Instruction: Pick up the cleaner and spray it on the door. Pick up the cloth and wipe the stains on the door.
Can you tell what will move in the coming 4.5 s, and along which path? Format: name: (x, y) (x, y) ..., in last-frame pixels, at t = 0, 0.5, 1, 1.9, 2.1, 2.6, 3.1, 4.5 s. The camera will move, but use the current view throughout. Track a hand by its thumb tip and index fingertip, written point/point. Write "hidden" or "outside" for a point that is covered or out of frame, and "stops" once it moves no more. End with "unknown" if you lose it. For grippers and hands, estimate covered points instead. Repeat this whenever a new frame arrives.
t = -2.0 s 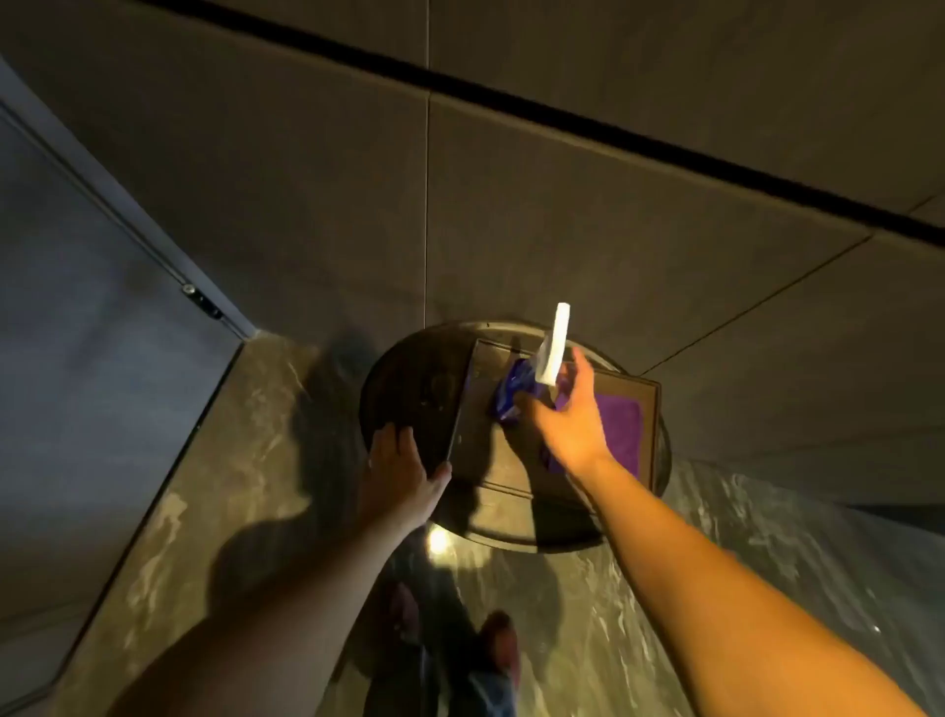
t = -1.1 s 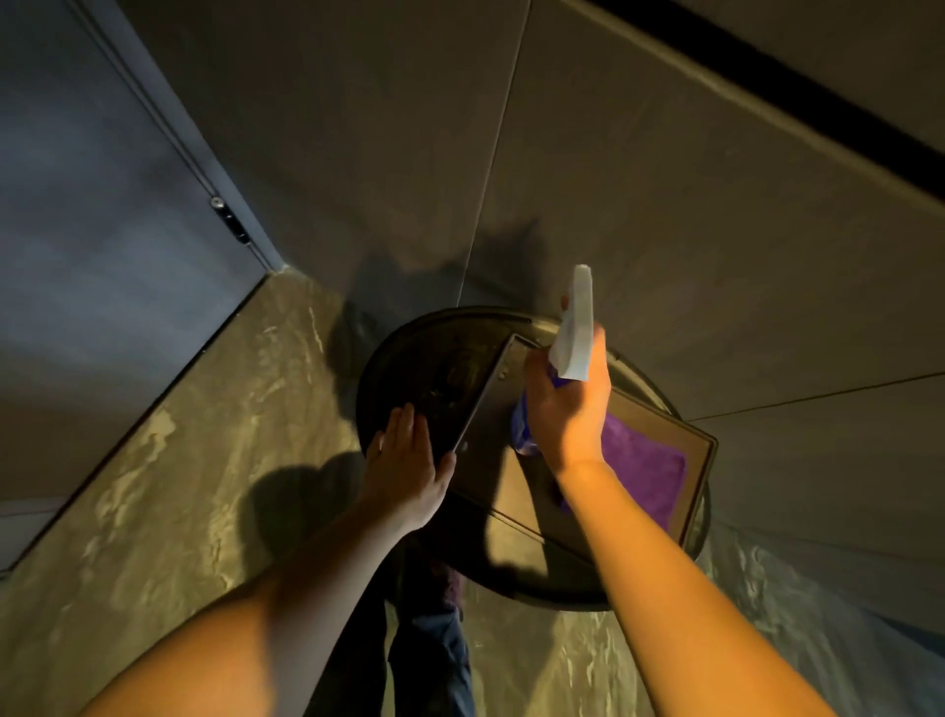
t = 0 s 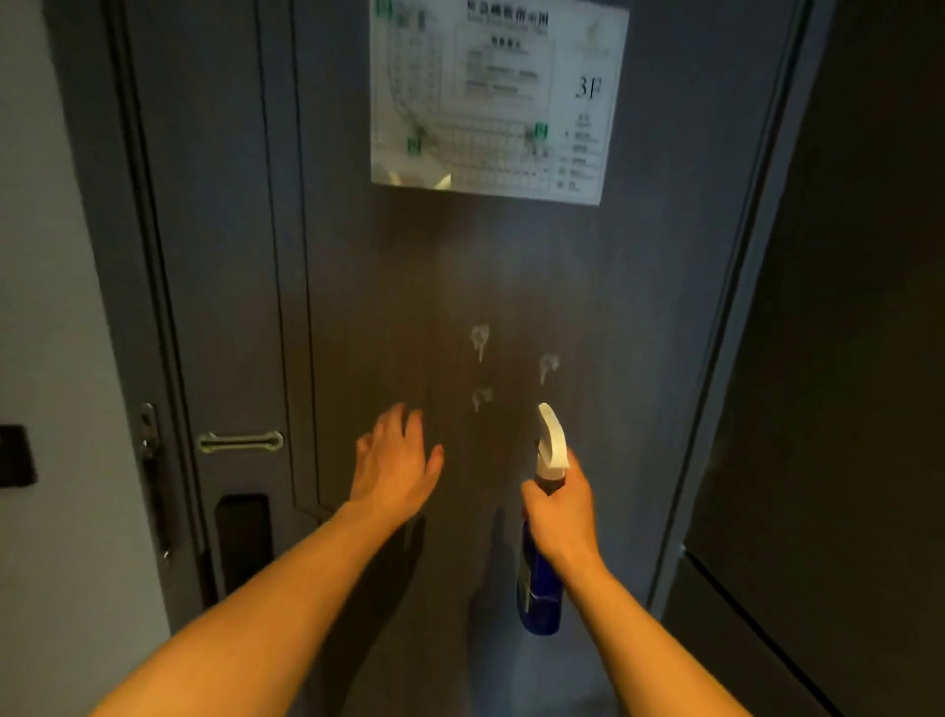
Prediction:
blue spray bottle with white trigger: (543, 526) (484, 439) (528, 463) (479, 502) (494, 516) (611, 648) outside outside
left hand: (438, 445)/(414, 410) (415, 384)/(394, 328) (415, 379)/(393, 328) (412, 385)/(394, 332) (416, 399)/(404, 355) (515, 598)/(505, 583) outside outside
right hand: (525, 488)/(529, 449) (469, 409)/(468, 381) (522, 428)/(527, 407) (467, 472)/(472, 442) (482, 485)/(488, 455) (597, 604)/(615, 583) outside outside

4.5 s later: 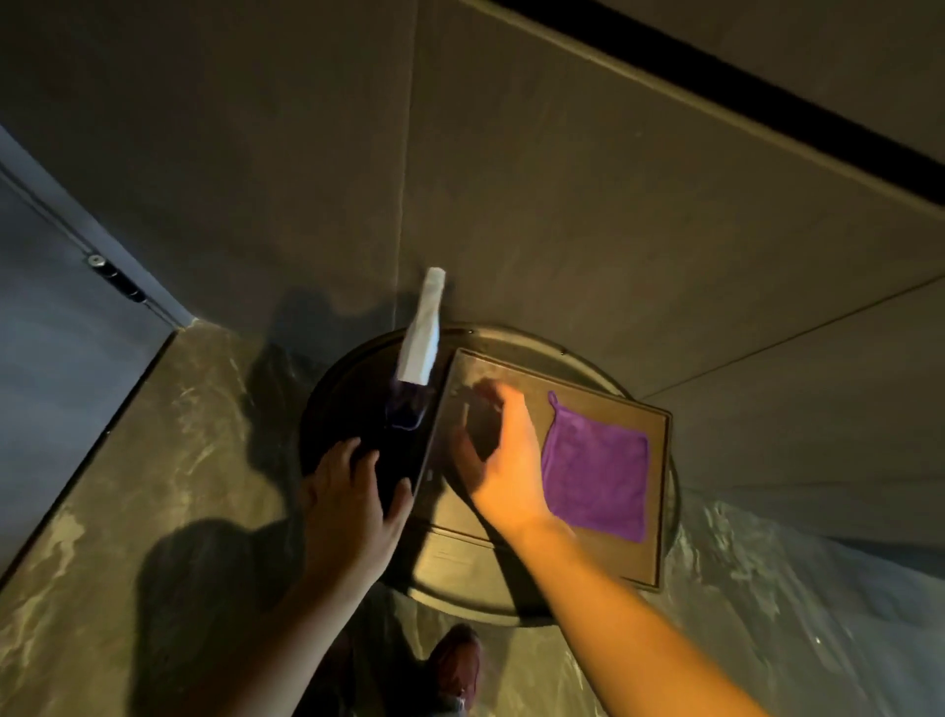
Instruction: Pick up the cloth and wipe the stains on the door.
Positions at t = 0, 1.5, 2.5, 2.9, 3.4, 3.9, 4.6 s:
purple cloth: (596, 472) (502, 538) hidden hidden hidden hidden hidden
left hand: (406, 482)/(375, 457) (456, 551)/(441, 521) unknown
right hand: (452, 427)/(477, 384) (605, 535)/(595, 517) unknown

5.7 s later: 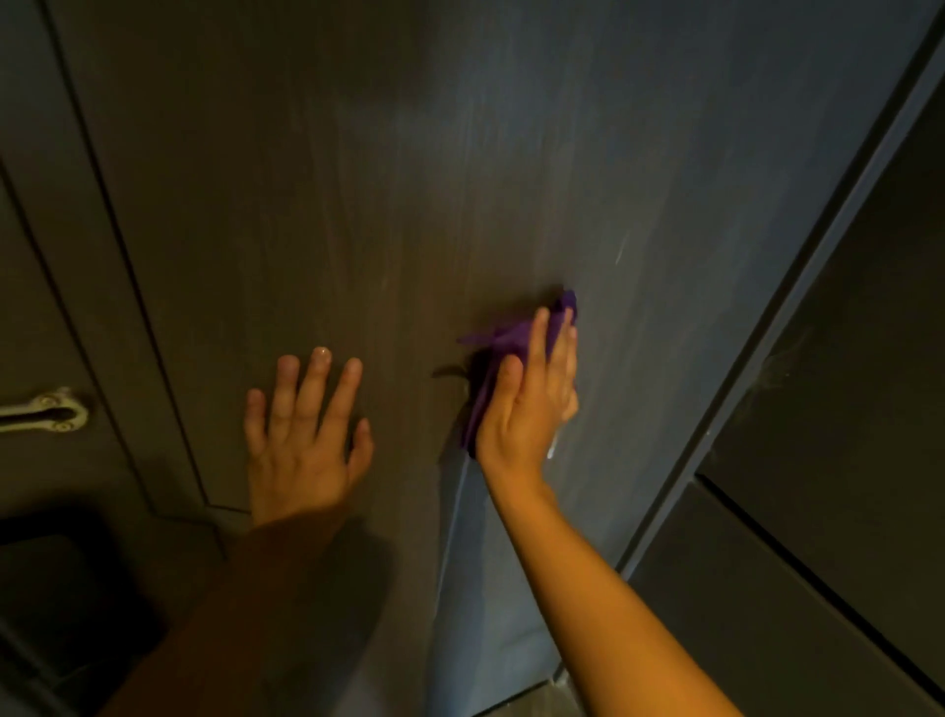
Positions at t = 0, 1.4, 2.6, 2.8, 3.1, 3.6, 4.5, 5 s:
purple cloth: (517, 367) (587, 333) (445, 559) (436, 587) (431, 624) (425, 659) (519, 566) (554, 558)
left hand: (351, 413)/(340, 358) (355, 465)/(331, 426) (350, 603)/(339, 583) (348, 609)/(336, 590) (348, 611)/(336, 591) (348, 612)/(333, 588) (352, 623)/(341, 605) (352, 623)/(341, 604)
right hand: (513, 352)/(545, 310) (562, 333)/(598, 290) (420, 570)/(438, 538) (411, 598)/(421, 570) (405, 634)/(414, 613) (405, 665)/(423, 640) (506, 567)/(532, 540) (554, 561)/(579, 544)

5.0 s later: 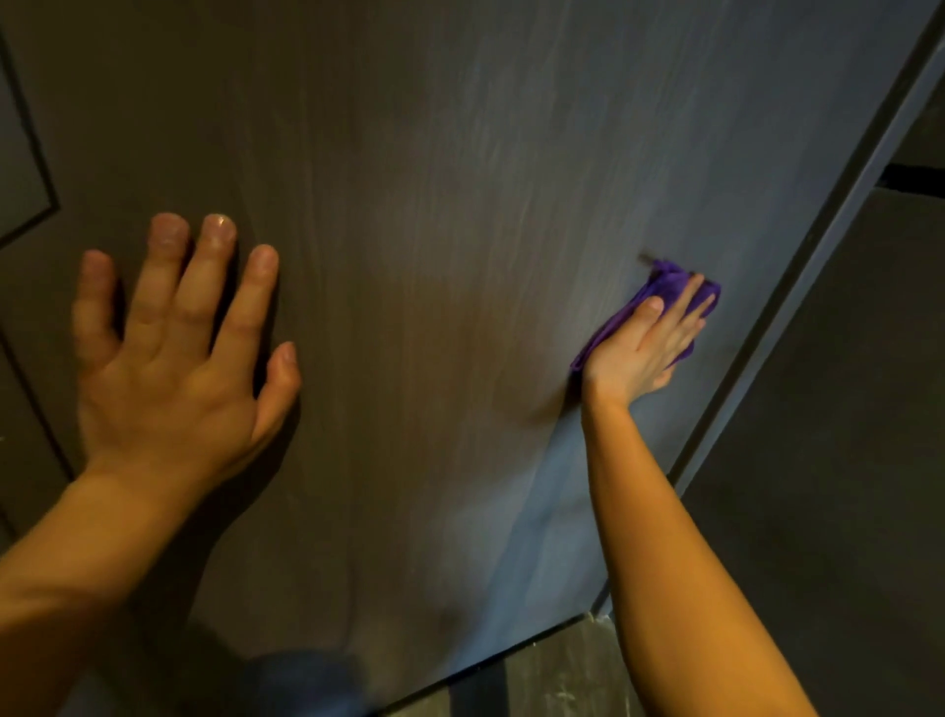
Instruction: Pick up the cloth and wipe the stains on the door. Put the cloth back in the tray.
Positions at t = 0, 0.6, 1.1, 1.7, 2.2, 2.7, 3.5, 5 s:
purple cloth: (656, 312) (471, 504) (455, 454) (421, 353) outside hidden hidden hidden
left hand: (274, 336)/(239, 241) (270, 339)/(239, 244) (274, 340)/(244, 247) (233, 268)/(250, 243) unknown
right hand: (662, 301)/(699, 283) (470, 494)/(511, 478) unknown

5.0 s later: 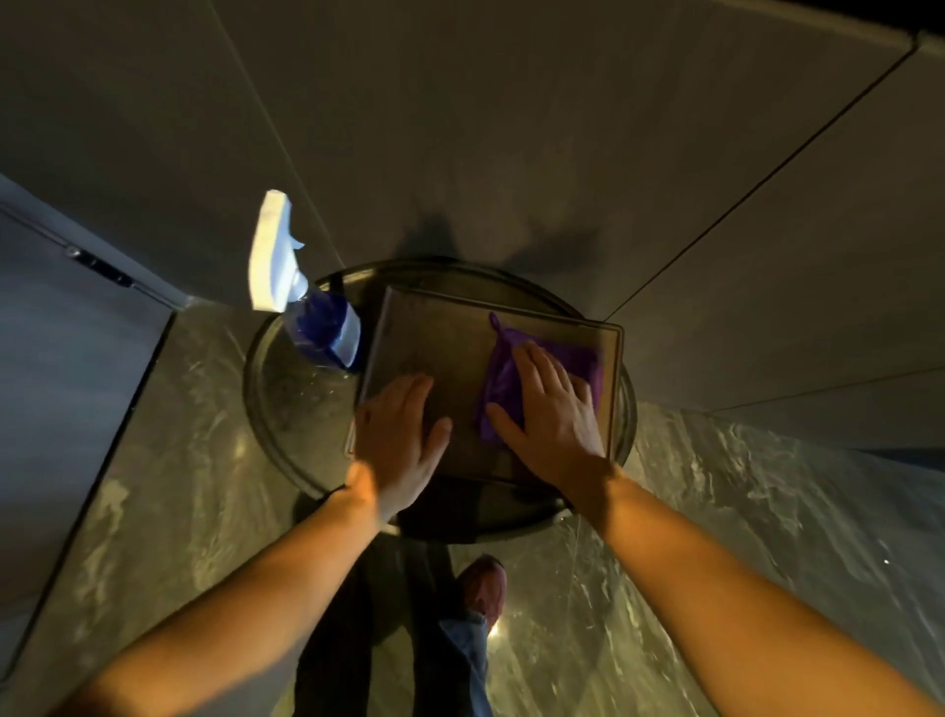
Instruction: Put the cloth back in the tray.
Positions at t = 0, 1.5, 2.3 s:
blue spray bottle with white trigger: (307, 308) (368, 299) (430, 327)
left hand: (446, 416)/(425, 381) (343, 428)/(315, 387) (344, 430)/(318, 388)
right hand: (489, 402)/(521, 343) (357, 317)/(370, 282) (395, 337)/(438, 302)

